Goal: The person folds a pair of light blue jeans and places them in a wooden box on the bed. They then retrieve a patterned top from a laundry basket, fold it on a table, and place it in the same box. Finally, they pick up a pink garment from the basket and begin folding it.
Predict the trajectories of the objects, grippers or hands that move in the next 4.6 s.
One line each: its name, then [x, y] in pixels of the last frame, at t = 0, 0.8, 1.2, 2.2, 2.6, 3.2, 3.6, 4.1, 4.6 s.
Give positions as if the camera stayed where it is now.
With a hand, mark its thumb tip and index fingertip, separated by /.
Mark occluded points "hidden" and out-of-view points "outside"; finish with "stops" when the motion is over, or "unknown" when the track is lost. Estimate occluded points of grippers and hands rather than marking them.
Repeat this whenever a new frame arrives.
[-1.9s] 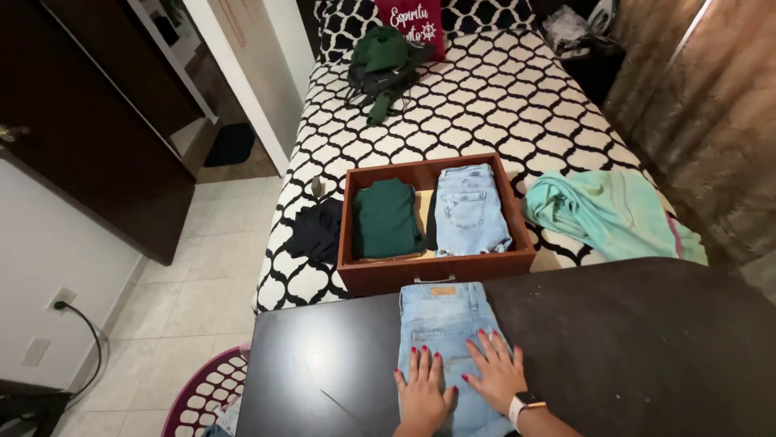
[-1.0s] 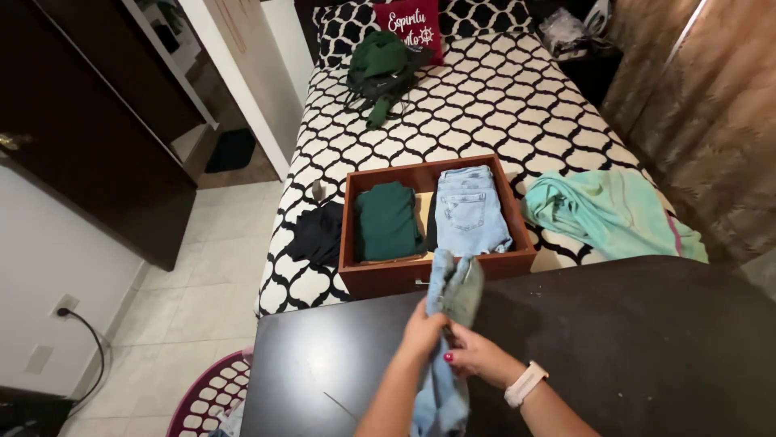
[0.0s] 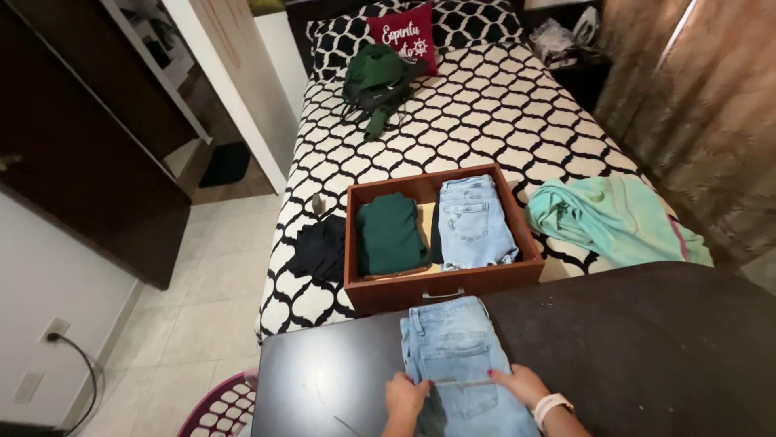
light blue denim shorts: [461, 374] [491, 263] [480, 202] [478, 225] stops
left hand: [429, 380]/[412, 385] [442, 263]/[436, 246] [441, 206]/[435, 192] [447, 234]/[453, 217] [469, 239]/[456, 213] [486, 238]/[461, 216] [475, 264]/[456, 236] [468, 261]/[460, 252] [481, 265]/[479, 251]
right hand: [489, 371]/[497, 376] [524, 260]/[534, 232] [507, 194]/[516, 172] [502, 188]/[507, 201] [479, 212]/[489, 190] [466, 212]/[473, 194] [497, 247]/[489, 233] [498, 255]/[494, 257] [489, 263]/[482, 246]

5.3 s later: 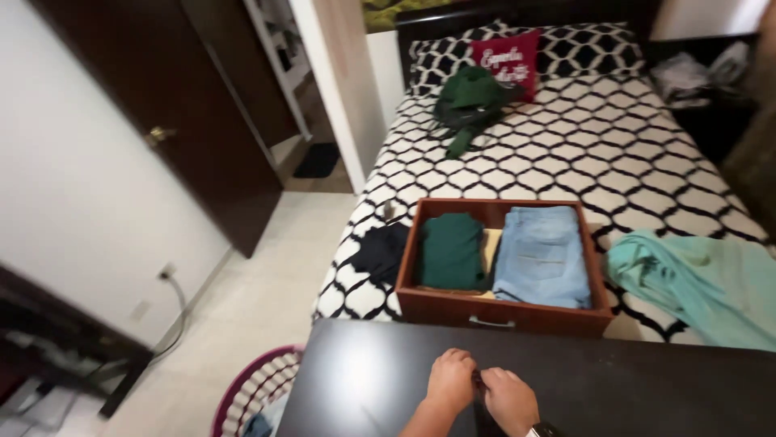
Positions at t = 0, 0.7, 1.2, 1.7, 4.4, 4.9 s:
patterned top with pink straps: [276, 410] [276, 410] [276, 410] [276, 410] [276, 412] [249, 343]
left hand: [474, 378]/[471, 376] outside outside outside unknown
right hand: [482, 384]/[482, 383] outside outside [279, 434]/[278, 432] [269, 403]/[280, 404] [233, 347]/[229, 332]

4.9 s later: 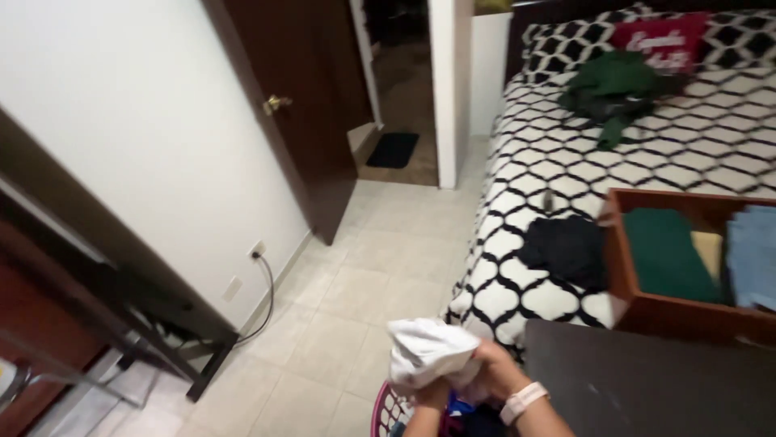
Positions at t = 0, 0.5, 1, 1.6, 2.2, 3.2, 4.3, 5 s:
patterned top with pink straps: [432, 352] [600, 335] outside outside outside outside outside outside
right hand: [464, 361]/[444, 341] [633, 329]/[615, 302] outside outside outside outside outside outside

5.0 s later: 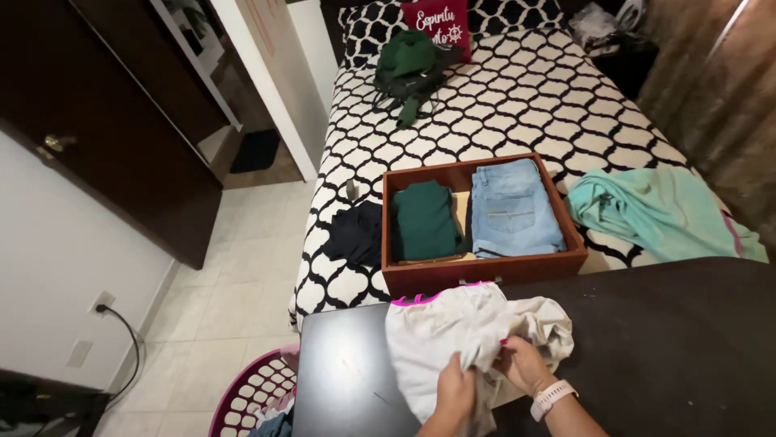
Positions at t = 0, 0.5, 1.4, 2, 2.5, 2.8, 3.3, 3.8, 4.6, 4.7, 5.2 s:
patterned top with pink straps: [470, 344] [477, 340] [462, 362] [457, 360] [473, 361] [476, 362] [479, 358] [479, 352] [470, 349] stops
left hand: [471, 371]/[471, 359] [514, 383]/[487, 347] [441, 333]/[456, 325] [397, 341]/[390, 343] [471, 343]/[474, 329] [461, 338]/[460, 324] [420, 284]/[414, 268] [401, 286]/[388, 265] [413, 312]/[412, 315] [403, 332]/[399, 338] [449, 344]/[439, 338]
right hand: [495, 346]/[485, 336] [491, 330]/[481, 319] [460, 363]/[455, 319] [488, 314]/[483, 316] [482, 302]/[471, 299] [488, 328]/[475, 307] [534, 329]/[535, 305] [547, 300]/[544, 288] [527, 322]/[547, 316] [523, 335]/[552, 335] [530, 346]/[525, 340]

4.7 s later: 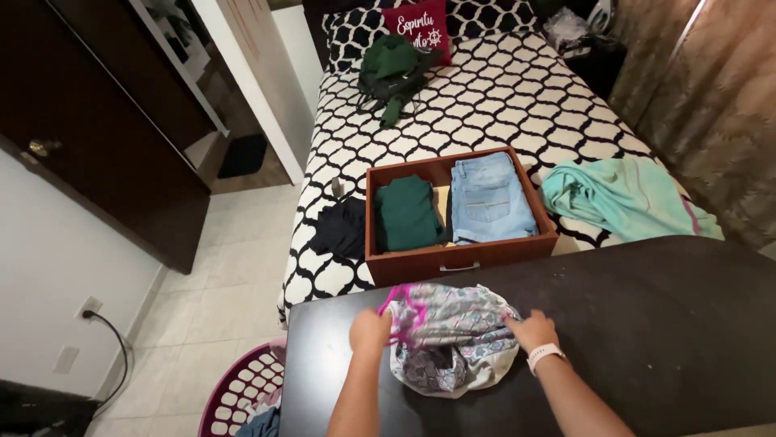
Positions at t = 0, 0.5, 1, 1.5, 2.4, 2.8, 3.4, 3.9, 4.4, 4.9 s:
patterned top with pink straps: [451, 336] [454, 337] [468, 320] [506, 251] [492, 316] [506, 326] [509, 330] [501, 294] [488, 300] [504, 235]
left hand: [387, 315]/[384, 322] [433, 328]/[424, 323] [393, 270]/[397, 271] [330, 198]/[333, 205] [409, 343]/[410, 336] [388, 356]/[389, 353] [427, 363]/[425, 365] [395, 272]/[395, 273] [367, 238]/[369, 236] [358, 211]/[361, 215]
right hand: [502, 316]/[530, 315] [508, 325]/[504, 320] [569, 272]/[565, 271] [683, 193]/[687, 183] [604, 329]/[593, 313] [625, 342]/[625, 332] [565, 368]/[563, 360] [600, 294]/[599, 280] [610, 252]/[608, 226] [656, 210]/[654, 200]

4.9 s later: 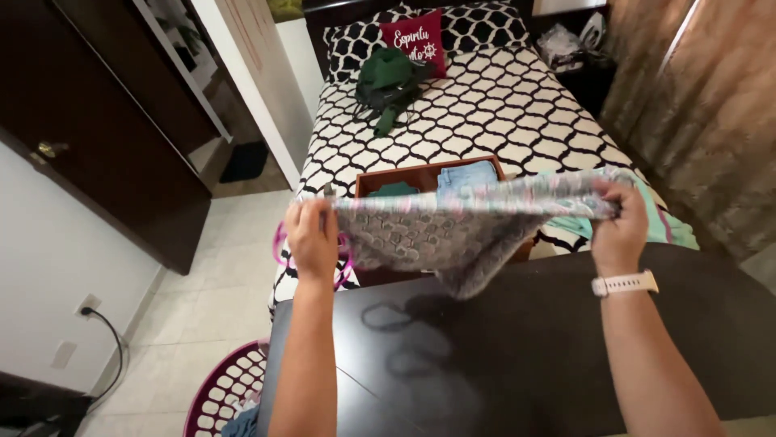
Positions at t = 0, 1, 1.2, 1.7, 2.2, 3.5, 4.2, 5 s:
patterned top with pink straps: [461, 231] [458, 337] [462, 346] [456, 360] [454, 364] [446, 345] [448, 315] [448, 332]
left hand: [328, 207]/[330, 210] [429, 392]/[416, 371] [422, 395]/[412, 388] [365, 379]/[343, 376] [443, 344]/[443, 340] [429, 278]/[427, 290] [441, 249]/[440, 230] [393, 313]/[393, 299]
right hand: [603, 211]/[599, 201] [516, 378]/[513, 360] [527, 388]/[524, 390] [516, 348]/[527, 332] [487, 314]/[489, 299] [487, 301]/[488, 304] [491, 241]/[495, 239] [525, 300]/[526, 306]

